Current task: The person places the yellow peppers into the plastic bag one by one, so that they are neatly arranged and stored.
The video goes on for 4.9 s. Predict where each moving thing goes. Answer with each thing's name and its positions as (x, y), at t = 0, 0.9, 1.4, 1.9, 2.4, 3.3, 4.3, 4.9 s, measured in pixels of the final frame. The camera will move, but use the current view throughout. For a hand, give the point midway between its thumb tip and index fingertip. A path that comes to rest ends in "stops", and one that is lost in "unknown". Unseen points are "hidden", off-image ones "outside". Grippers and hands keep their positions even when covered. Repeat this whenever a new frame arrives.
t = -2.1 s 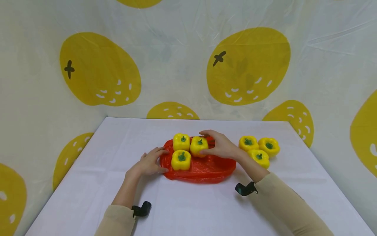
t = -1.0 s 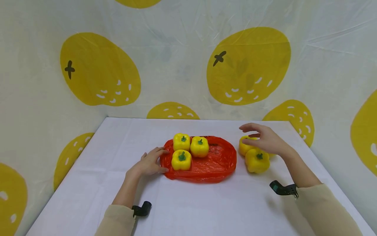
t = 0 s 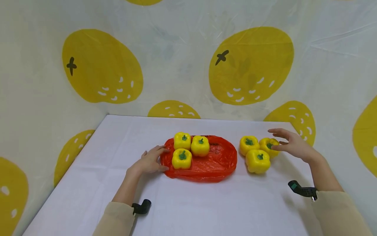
yellow bell pepper: (269, 147) (269, 147) (269, 147) (272, 144) (274, 137) (264, 129) (240, 138) (230, 146)
right hand: (274, 139) (273, 147) (273, 147) (276, 142) (278, 136) (268, 127) (244, 137) (234, 145)

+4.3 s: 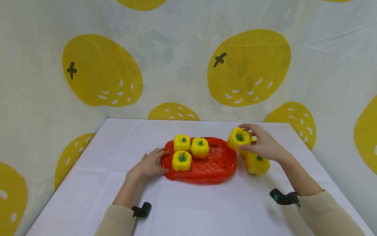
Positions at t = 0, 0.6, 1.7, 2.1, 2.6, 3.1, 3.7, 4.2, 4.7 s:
yellow bell pepper: (239, 140) (229, 148) (212, 160) (207, 162) (204, 163) (201, 162) stops
right hand: (243, 138) (233, 146) (215, 159) (211, 162) (207, 164) (205, 163) (207, 162) (216, 161) (231, 157)

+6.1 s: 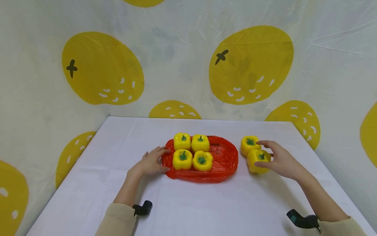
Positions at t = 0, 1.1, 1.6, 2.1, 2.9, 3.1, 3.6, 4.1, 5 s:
yellow bell pepper: (259, 161) (259, 161) (258, 161) (255, 157) (247, 148) (245, 146) (236, 144) (227, 144) (220, 146)
right hand: (260, 154) (263, 160) (263, 159) (260, 156) (252, 147) (250, 145) (241, 143) (231, 143) (223, 144)

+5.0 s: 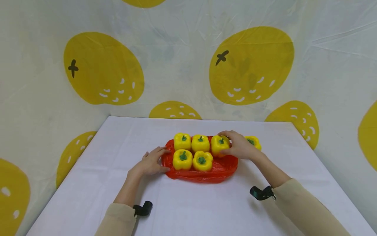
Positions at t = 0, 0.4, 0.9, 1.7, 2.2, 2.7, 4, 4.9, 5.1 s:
right hand: (223, 144) (222, 144) (229, 142) (251, 139) (253, 143) (253, 145) (254, 140) (250, 141) (248, 142)

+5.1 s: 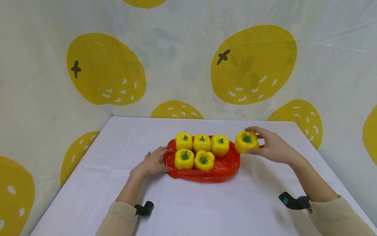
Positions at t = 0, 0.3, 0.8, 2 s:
yellow bell pepper: (246, 142) (243, 145) (236, 149) (226, 161)
right hand: (250, 142) (247, 144) (240, 148) (230, 160)

